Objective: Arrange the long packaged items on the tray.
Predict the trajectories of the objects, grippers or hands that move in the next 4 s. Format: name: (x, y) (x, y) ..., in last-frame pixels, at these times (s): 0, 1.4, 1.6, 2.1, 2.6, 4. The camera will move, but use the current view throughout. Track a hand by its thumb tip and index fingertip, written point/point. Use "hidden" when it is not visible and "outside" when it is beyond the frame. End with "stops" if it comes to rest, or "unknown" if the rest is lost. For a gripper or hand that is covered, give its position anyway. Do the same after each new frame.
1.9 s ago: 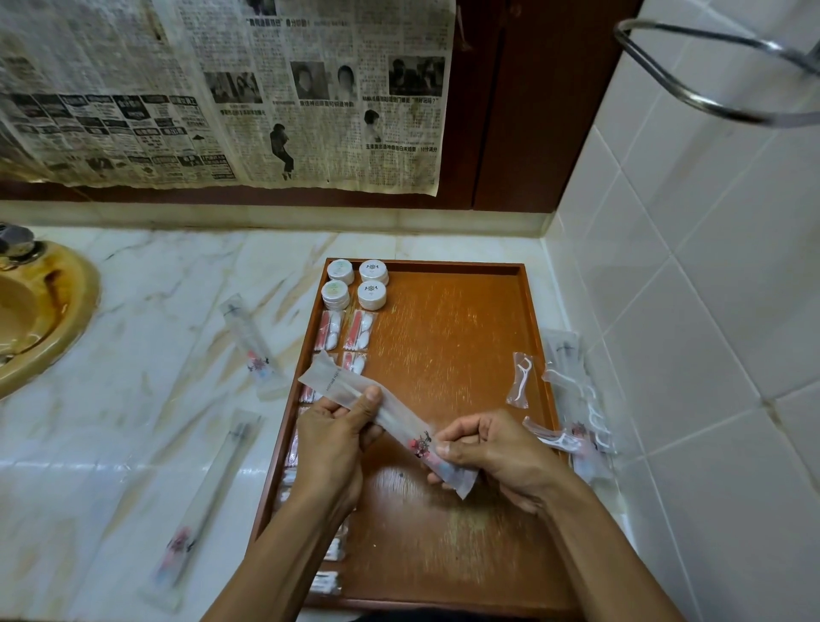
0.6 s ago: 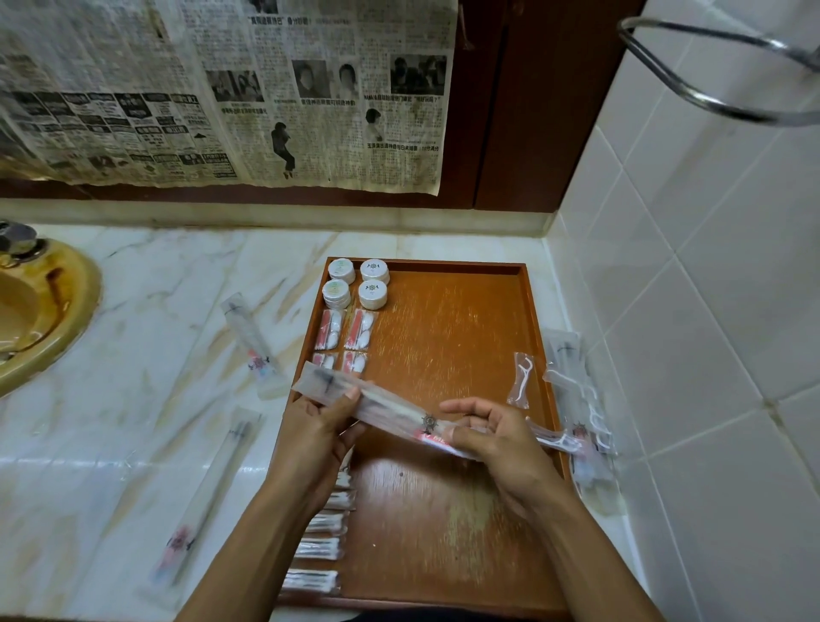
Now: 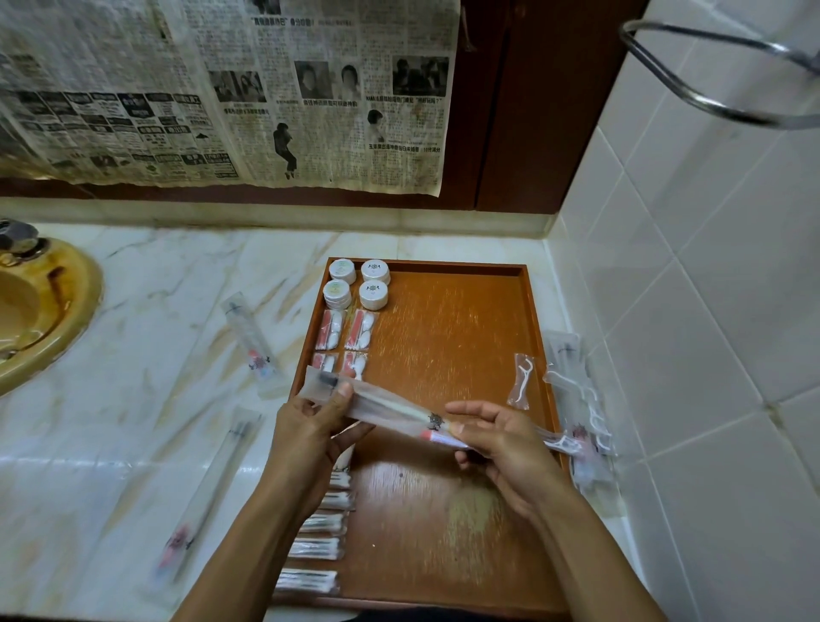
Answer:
frosted toothbrush packet: (393, 410) (414, 398) (418, 400) (430, 402) (440, 403) (461, 411)
left hand: (348, 386)/(356, 380) (331, 376)/(349, 391) (338, 385)/(355, 401) (346, 388)/(364, 391) (362, 396)/(373, 399) (397, 409)/(391, 392)
right hand: (450, 435)/(444, 414) (473, 399)/(469, 397) (476, 396)/(471, 393) (472, 399)/(472, 398) (441, 409)/(449, 404) (477, 396)/(481, 403)

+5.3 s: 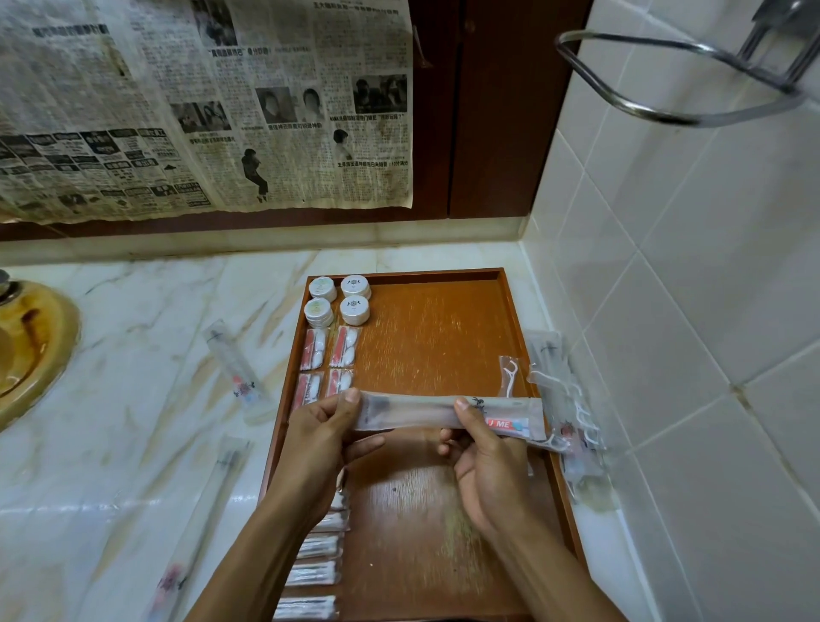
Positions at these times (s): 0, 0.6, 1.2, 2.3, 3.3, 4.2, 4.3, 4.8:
frosted toothbrush packet: (445, 413) (434, 415) (422, 404) (399, 417) (399, 427) (405, 422) (413, 392) (430, 272)
left hand: (357, 388)/(383, 404) (372, 399)/(383, 409) (352, 372)/(372, 388) (373, 330)/(374, 346) (399, 339)/(405, 354) (383, 341)/(396, 348) (367, 329)/(377, 334) (362, 266)/(366, 280)
right hand: (453, 404)/(457, 403) (453, 403)/(453, 405) (488, 405)/(479, 407) (439, 458)/(437, 475) (410, 491)/(419, 508) (424, 479)/(424, 492) (455, 434)/(449, 446) (501, 266)/(495, 270)

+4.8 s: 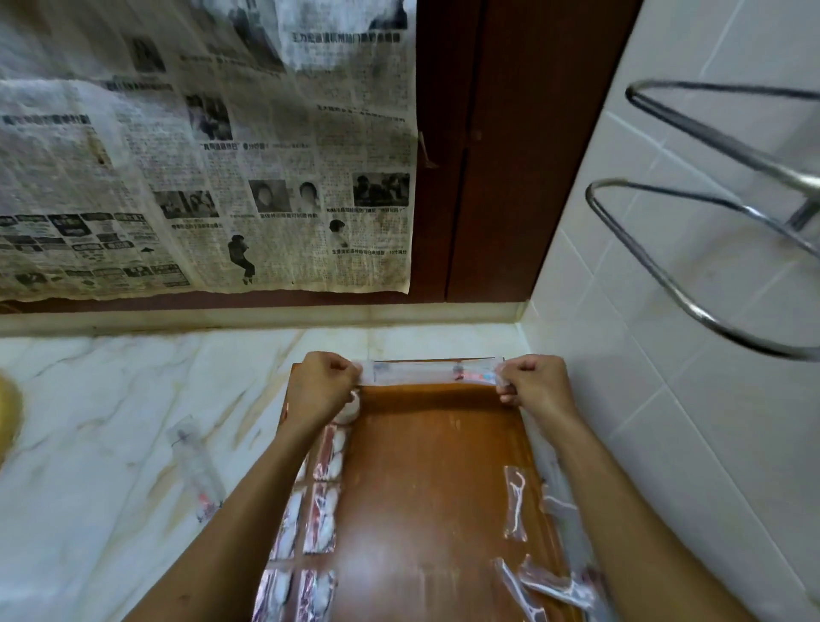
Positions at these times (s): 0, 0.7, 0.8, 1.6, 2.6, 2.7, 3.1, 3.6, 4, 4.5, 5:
frosted toothbrush packet: (199, 472) (199, 472) (199, 472) (199, 472) (185, 463) (199, 482) (378, 561) (454, 558) (454, 558) (455, 571) (448, 571)
left hand: (354, 363)/(358, 379) (371, 370)/(360, 372) (369, 372)/(358, 373) (292, 412)/(292, 413) (115, 531)/(131, 528) (95, 530)/(127, 522) (288, 508)/(303, 492) (427, 496)/(433, 492) (438, 488)/(449, 487) (464, 502)/(439, 466) (458, 496)/(449, 471)
right hand: (504, 365)/(498, 369) (489, 364)/(502, 369) (488, 364)/(498, 362) (343, 427)/(335, 412) (186, 511)/(213, 510) (231, 537)/(244, 529) outside outside outside outside outside

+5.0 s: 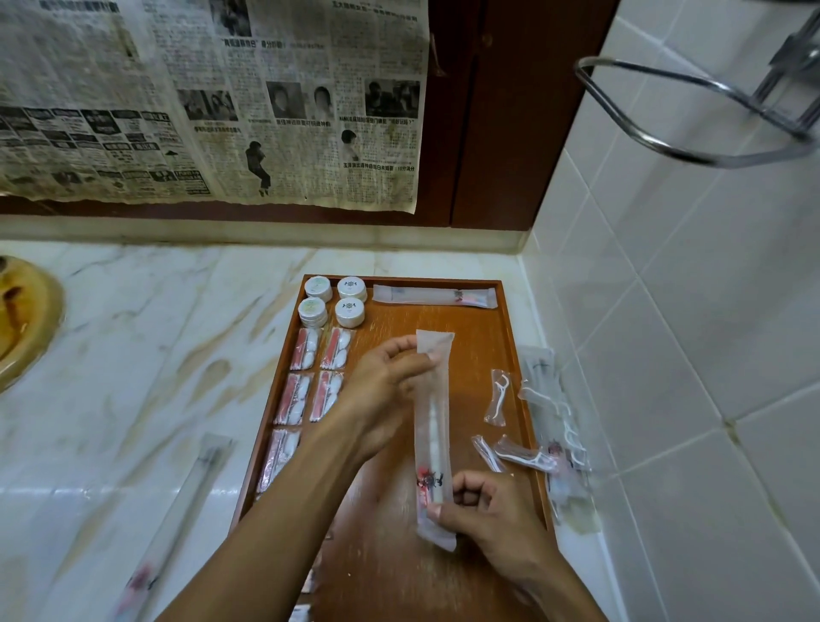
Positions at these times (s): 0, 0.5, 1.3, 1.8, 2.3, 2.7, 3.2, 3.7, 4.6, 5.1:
frosted toothbrush packet: (433, 439) (421, 444) (425, 434) (451, 432) (456, 429) (452, 437) (451, 440) (452, 435) (438, 439) (435, 441)
left hand: (443, 360)/(438, 348) (409, 340)/(440, 345) (416, 345)/(426, 344) (379, 389)/(389, 389) (369, 388)/(384, 403) (367, 395)/(382, 409) (388, 422)/(394, 416) (382, 401)/(394, 410) (357, 395)/(368, 406) (358, 398)/(367, 409)
right hand: (426, 512)/(428, 506) (412, 507)/(419, 509) (432, 482)/(433, 489) (501, 444)/(488, 445) (481, 441)/(485, 431) (489, 437)/(479, 442) (497, 439)/(492, 446) (498, 442)/(491, 441) (498, 451)/(490, 443) (494, 446)/(483, 445)

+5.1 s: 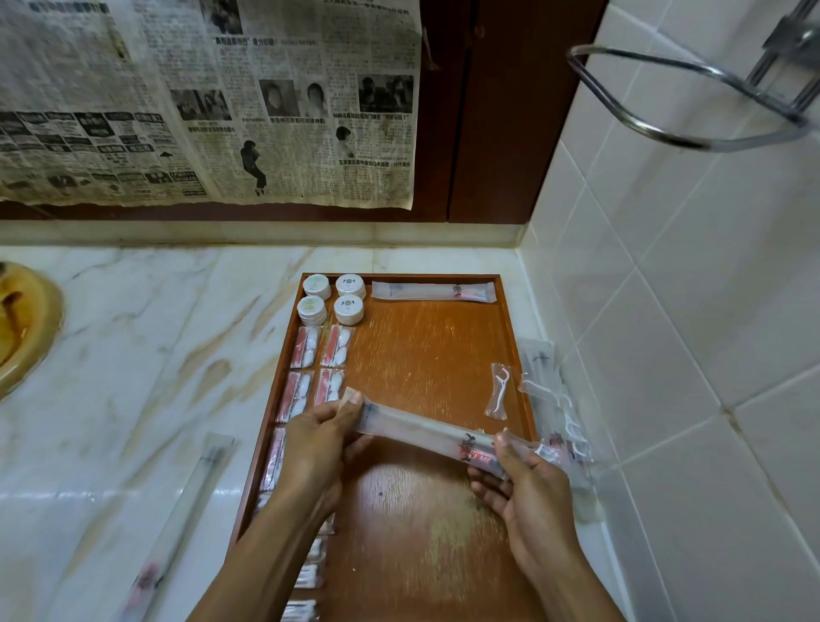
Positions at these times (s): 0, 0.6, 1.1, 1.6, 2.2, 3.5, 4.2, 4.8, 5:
frosted toothbrush packet: (436, 436) (425, 430) (422, 425) (434, 335) (431, 309) stops
left hand: (358, 395)/(367, 406) (344, 393)/(347, 397) (341, 389)/(346, 393) (361, 320)/(362, 327) (362, 295)/(360, 298) (386, 301)/(374, 312) (387, 297)/(380, 312) (334, 323)/(340, 324) (264, 363)/(269, 363)
right hand: (495, 439)/(484, 439) (489, 440)/(473, 446) (492, 435)/(482, 436) (509, 330)/(506, 329) (491, 296)/(495, 303) (483, 309)/(488, 302) (484, 314)/(495, 312) (410, 329)/(410, 315) (360, 362)/(356, 349)

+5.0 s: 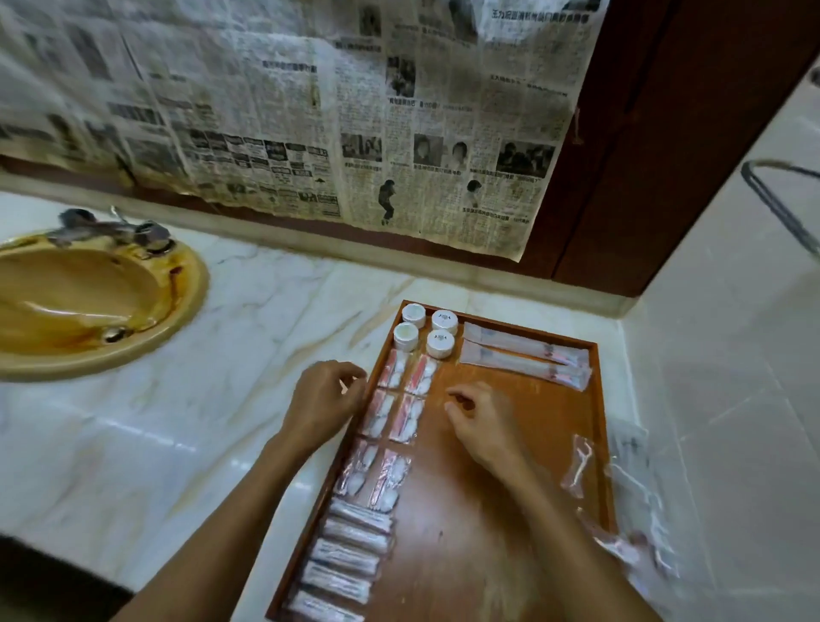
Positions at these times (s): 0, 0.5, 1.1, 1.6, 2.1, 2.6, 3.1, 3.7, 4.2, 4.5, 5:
frosted toothbrush packet: hidden (258, 491) (297, 440) (392, 464) (473, 465) (489, 481) (470, 507) (469, 463) (483, 455) (477, 449) (466, 459)
left hand: (363, 378)/(366, 378) (286, 488)/(274, 480) (331, 412)/(313, 398) (394, 430)/(398, 438) (450, 426)/(449, 422) (454, 439)/(462, 443) (412, 447)/(427, 457) (412, 427)/(430, 432) (426, 423)/(444, 427) (420, 416)/(438, 419) (413, 413)/(425, 433)
right hand: (447, 399)/(444, 385) (356, 441)/(350, 425) (341, 480)/(333, 479) (441, 526)/(440, 521) (513, 522)/(506, 508) (526, 528)/(505, 526) (527, 542)/(531, 531) (507, 486)/(507, 482) (501, 466)/(488, 463) (499, 465)/(490, 461) (505, 476)/(500, 478)

